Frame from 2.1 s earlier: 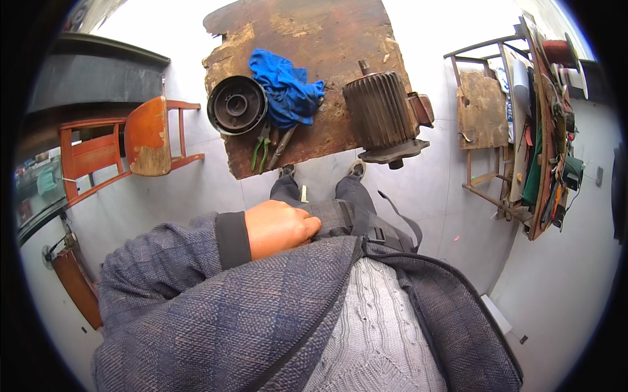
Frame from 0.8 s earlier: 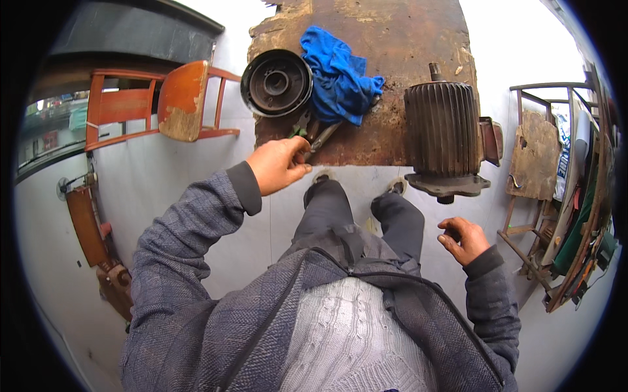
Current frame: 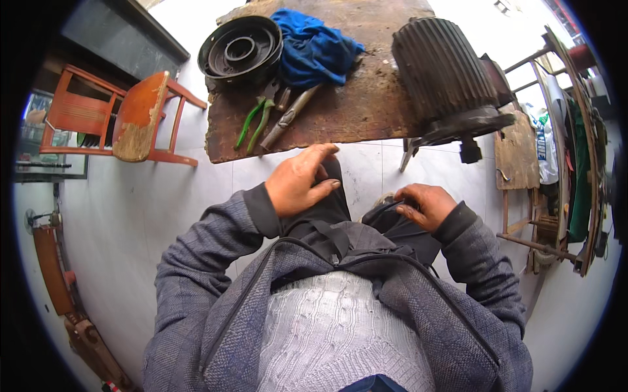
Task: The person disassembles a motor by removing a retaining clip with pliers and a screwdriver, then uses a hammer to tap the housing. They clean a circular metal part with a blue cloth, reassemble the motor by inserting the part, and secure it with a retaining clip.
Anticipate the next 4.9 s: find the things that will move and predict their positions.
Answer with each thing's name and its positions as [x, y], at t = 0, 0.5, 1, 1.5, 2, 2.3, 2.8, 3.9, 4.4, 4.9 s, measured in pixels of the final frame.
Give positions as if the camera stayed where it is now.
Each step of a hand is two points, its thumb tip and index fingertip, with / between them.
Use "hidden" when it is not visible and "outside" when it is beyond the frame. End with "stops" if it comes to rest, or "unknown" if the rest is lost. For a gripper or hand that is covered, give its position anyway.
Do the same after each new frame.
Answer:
blue cloth: [314, 49] [314, 49] [314, 49] [314, 49] [314, 49] [314, 49] [314, 49] [323, 1] [343, 17] [343, 17]
left hand: [334, 186]/[334, 150] [245, 59]/[238, 35] [234, 115]/[228, 87] [242, 107]/[241, 76] [268, 94]/[283, 50] [244, 51]/[229, 20] [209, 101]/[184, 83] [227, 132]/[204, 114] [224, 131]/[203, 115] [214, 123]/[191, 109]
right hand: [400, 211]/[400, 199] [427, 210]/[427, 200] [399, 205]/[401, 195] [399, 201]/[401, 190] [409, 202]/[412, 191] [419, 212]/[420, 200] [357, 151]/[360, 137] outside outside [501, 169]/[501, 161]

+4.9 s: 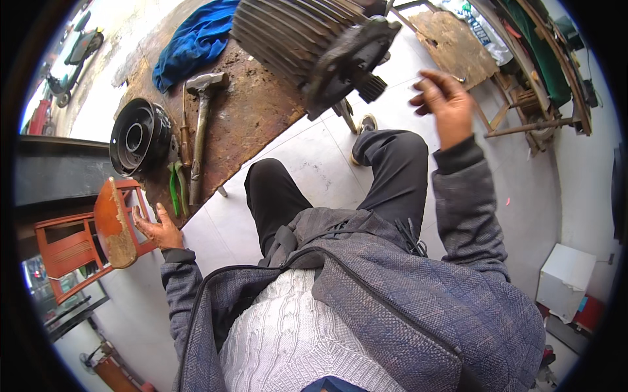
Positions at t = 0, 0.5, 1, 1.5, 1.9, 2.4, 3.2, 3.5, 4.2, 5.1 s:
wooden-handled screwdriver: [185, 129] [185, 129] [185, 129] [185, 129] [185, 129] [179, 97] [414, 149] [400, 137] [392, 134] [385, 139]
left hand: [157, 204]/[135, 205] [193, 181]/[158, 154] [241, 169]/[226, 128] [224, 165]/[205, 129] [129, 130]/[118, 124] [185, 120]/[171, 116] [398, 115]/[403, 127] [377, 108]/[383, 117] [372, 106]/[377, 117] [370, 108]/[373, 121]
right hand: [421, 82]/[417, 73] [372, 134]/[372, 130] [376, 132]/[375, 128] [348, 113]/[349, 107] [346, 163]/[343, 155] [341, 180]/[337, 166] [424, 178]/[427, 162] [410, 161]/[410, 145] [405, 153]/[393, 147] [391, 160]/[384, 155]

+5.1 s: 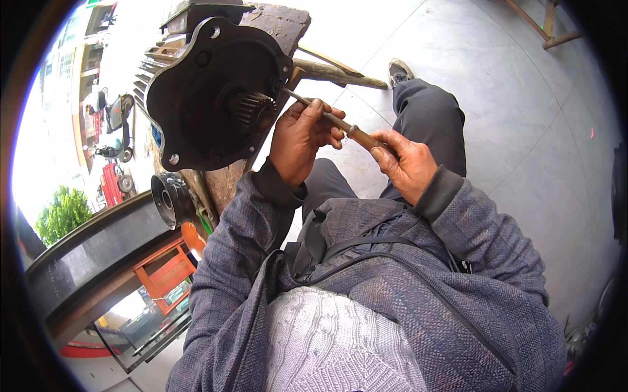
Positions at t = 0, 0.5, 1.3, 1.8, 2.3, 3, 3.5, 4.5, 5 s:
wooden-handled screwdriver: [350, 130] [356, 117] [357, 124] [350, 132] [350, 131] [347, 130] [349, 130] [347, 113] [351, 111]
left hand: [313, 100]/[329, 111] [312, 92]/[329, 102] [318, 96]/[338, 109] [311, 101]/[329, 113] [315, 100]/[333, 116] [308, 101]/[327, 115] [308, 99]/[329, 113] [299, 87]/[324, 98] [301, 84]/[327, 97]
right hand: [373, 152]/[373, 140] [377, 137]/[373, 109] [384, 150]/[376, 125] [368, 159]/[365, 130] [369, 163]/[361, 126] [368, 165]/[361, 130] [372, 161]/[358, 127] [363, 132]/[350, 102] [363, 124]/[350, 102]

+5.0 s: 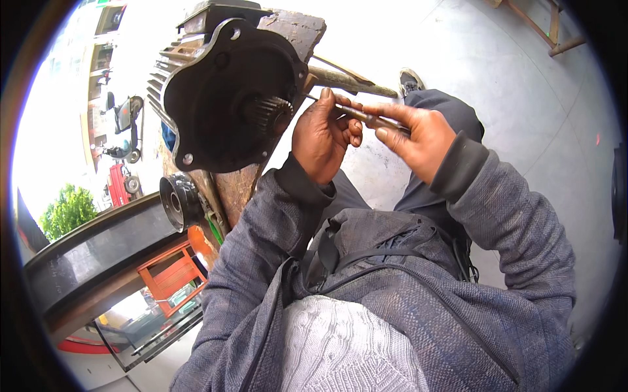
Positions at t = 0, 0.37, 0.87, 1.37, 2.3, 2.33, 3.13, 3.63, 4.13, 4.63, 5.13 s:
wooden-handled screwdriver: [367, 119] [359, 109] [357, 113] [367, 117] [411, 71] [410, 73] [342, 93] [347, 92] [331, 102] [334, 96] [341, 103]
left hand: [317, 91]/[343, 104] [276, 179]/[301, 165] [163, 86]/[168, 57] unknown
right hand: [378, 132]/[365, 110] [395, 126]/[366, 104] [389, 125]/[369, 102] [378, 120]/[365, 100] [452, 115]/[431, 59] [454, 118]/[430, 61] [391, 116]/[353, 73] [375, 106]/[353, 84] [376, 138]/[343, 91] [385, 131]/[340, 88] [357, 118]/[338, 88]

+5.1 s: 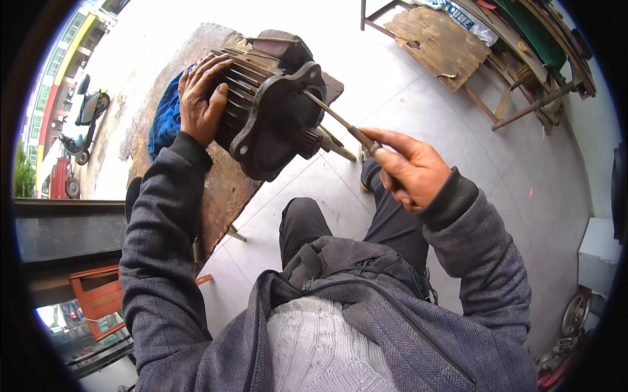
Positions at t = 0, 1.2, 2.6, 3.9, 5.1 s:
wooden-handled screwdriver: [369, 143] [370, 132] [376, 133] [202, 237] [197, 196]
left hand: [225, 88]/[231, 62] [221, 90]/[231, 63] [211, 101]/[218, 72] [207, 231]/[225, 225] [206, 196]/[201, 194]
right hand: [381, 153]/[365, 134] [390, 154]/[376, 122] [375, 144]/[374, 135] [294, 204]/[288, 187] [269, 233]/[262, 210]

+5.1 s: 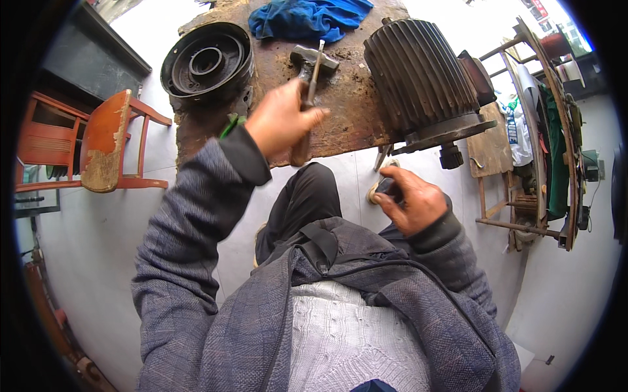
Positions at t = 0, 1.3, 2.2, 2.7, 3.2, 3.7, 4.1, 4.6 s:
wooden-handled screwdriver: [308, 104] [277, 75] stops
metal hammer: [304, 83] [461, 139] [430, 170] [412, 156] [452, 181] [429, 157] [406, 145] [365, 157]
left hand: [322, 112]/[305, 103] [451, 157]/[470, 103] [402, 146]/[439, 78] [399, 142]/[442, 80] [419, 122]/[452, 79] [416, 118]/[447, 77] [409, 114]/[448, 78] [414, 113]/[453, 84]
right hand: [379, 197]/[387, 173] [456, 192]/[445, 170] [411, 161]/[409, 169] [398, 163]/[402, 152] [440, 178]/[445, 170] [428, 148]/[438, 135] [405, 150]/[409, 142] [368, 169]/[373, 164]

